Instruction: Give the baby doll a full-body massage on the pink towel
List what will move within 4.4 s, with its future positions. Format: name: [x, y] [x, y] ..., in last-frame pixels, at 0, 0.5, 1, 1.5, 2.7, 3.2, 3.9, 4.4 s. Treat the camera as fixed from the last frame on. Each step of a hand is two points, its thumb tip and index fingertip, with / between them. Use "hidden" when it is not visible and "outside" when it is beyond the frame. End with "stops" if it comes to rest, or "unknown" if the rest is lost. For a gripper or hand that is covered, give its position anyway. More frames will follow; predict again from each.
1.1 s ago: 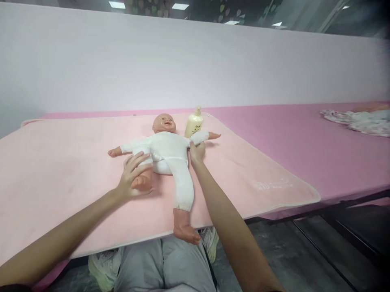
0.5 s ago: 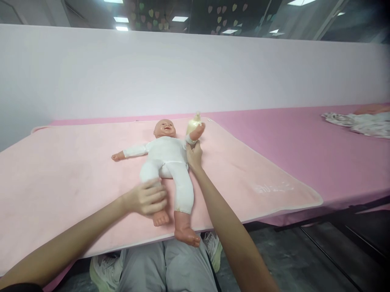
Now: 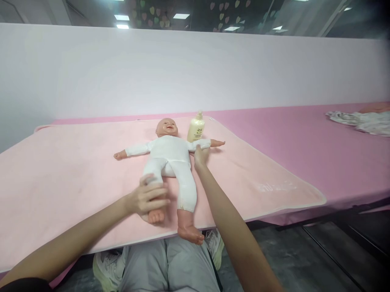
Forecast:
left hand: [162, 220]/[166, 202] [163, 189]/[162, 170] [156, 238]/[166, 198] [156, 180]/[156, 162] [138, 164]/[142, 150] [161, 226]/[171, 204] [133, 165]/[144, 154] [144, 214]/[159, 194]

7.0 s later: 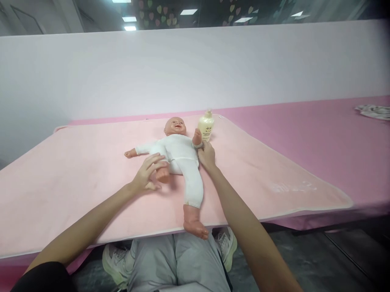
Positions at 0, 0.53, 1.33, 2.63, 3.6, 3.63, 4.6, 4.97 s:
left hand: [162, 188]/[166, 164] [167, 184]/[171, 173] [175, 203]/[180, 188] [159, 145]/[159, 132] [158, 147]/[162, 134] [158, 147]/[162, 134] [145, 141]/[127, 138] [158, 147]/[163, 134]
right hand: [201, 148]/[198, 142] [202, 144]/[200, 147] [211, 218]/[216, 203] [197, 154]/[202, 154] [183, 154]/[189, 154] [182, 154]/[189, 154] [209, 204]/[241, 196] [197, 166]/[206, 157]

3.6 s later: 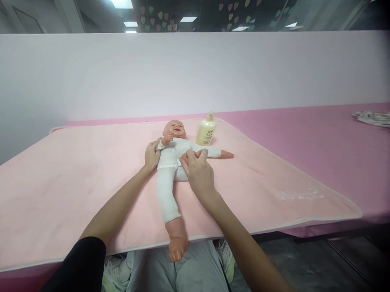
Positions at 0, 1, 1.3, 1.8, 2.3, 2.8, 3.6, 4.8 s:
left hand: [158, 151]/[162, 137] [144, 144]/[125, 140] [157, 150]/[163, 137] unknown
right hand: [183, 159]/[190, 158] [213, 214]/[248, 206] [199, 172]/[209, 162] [210, 207]/[222, 204] [194, 163]/[200, 157] [206, 174]/[218, 169] [188, 162]/[194, 158] [206, 201]/[215, 200]

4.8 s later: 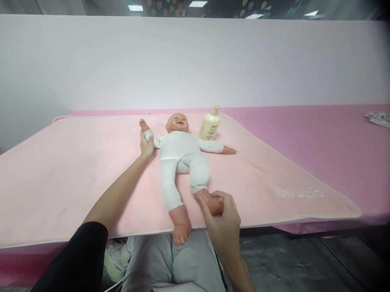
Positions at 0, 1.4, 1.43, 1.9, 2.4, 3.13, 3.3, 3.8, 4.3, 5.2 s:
left hand: [153, 137]/[145, 126] [155, 139]/[147, 128] [154, 138]/[145, 127] [157, 145]/[164, 135] [154, 138]/[145, 126] [151, 137]/[148, 135] [147, 136]/[145, 135] [142, 140]/[146, 139] [131, 143]/[134, 144] [125, 144]/[121, 142]
right hand: [206, 193]/[215, 192] [208, 195]/[216, 196] [209, 200]/[217, 201] [191, 156]/[198, 156] [210, 176]/[219, 174] [217, 210]/[224, 209] [222, 191]/[219, 192] unknown

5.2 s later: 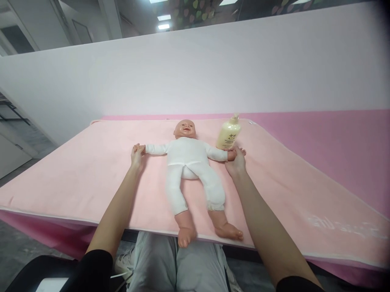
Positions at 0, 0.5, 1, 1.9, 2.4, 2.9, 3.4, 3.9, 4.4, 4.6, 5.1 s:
left hand: [144, 146]/[140, 144] [137, 143]/[141, 144] [135, 144]/[143, 142] [145, 143]/[144, 145] [137, 143]/[143, 145] [146, 143]/[144, 146] [137, 143]/[144, 144] [144, 144]/[144, 146] [140, 143]/[144, 144] [135, 144]/[144, 143] [144, 144]/[144, 146]
right hand: [237, 146]/[235, 151] [230, 148]/[233, 151] [248, 147]/[235, 149] [231, 147]/[234, 151] [246, 148]/[235, 148] [230, 148]/[234, 151] [234, 149]/[234, 148] [232, 148]/[232, 149] [235, 151]/[233, 148] [230, 149]/[230, 148] [234, 150]/[234, 149]

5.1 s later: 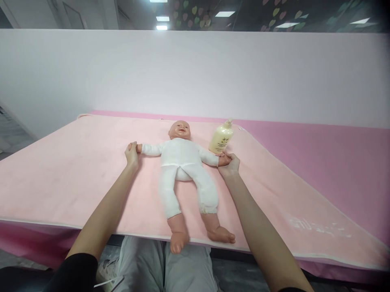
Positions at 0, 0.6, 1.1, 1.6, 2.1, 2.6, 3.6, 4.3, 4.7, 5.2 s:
left hand: [137, 143]/[136, 145] [130, 142]/[135, 143] [135, 145]/[136, 143] [133, 143]/[135, 145] [135, 145]/[136, 145] [129, 142]/[135, 145] [134, 143]/[137, 145] [142, 144]/[138, 145] stops

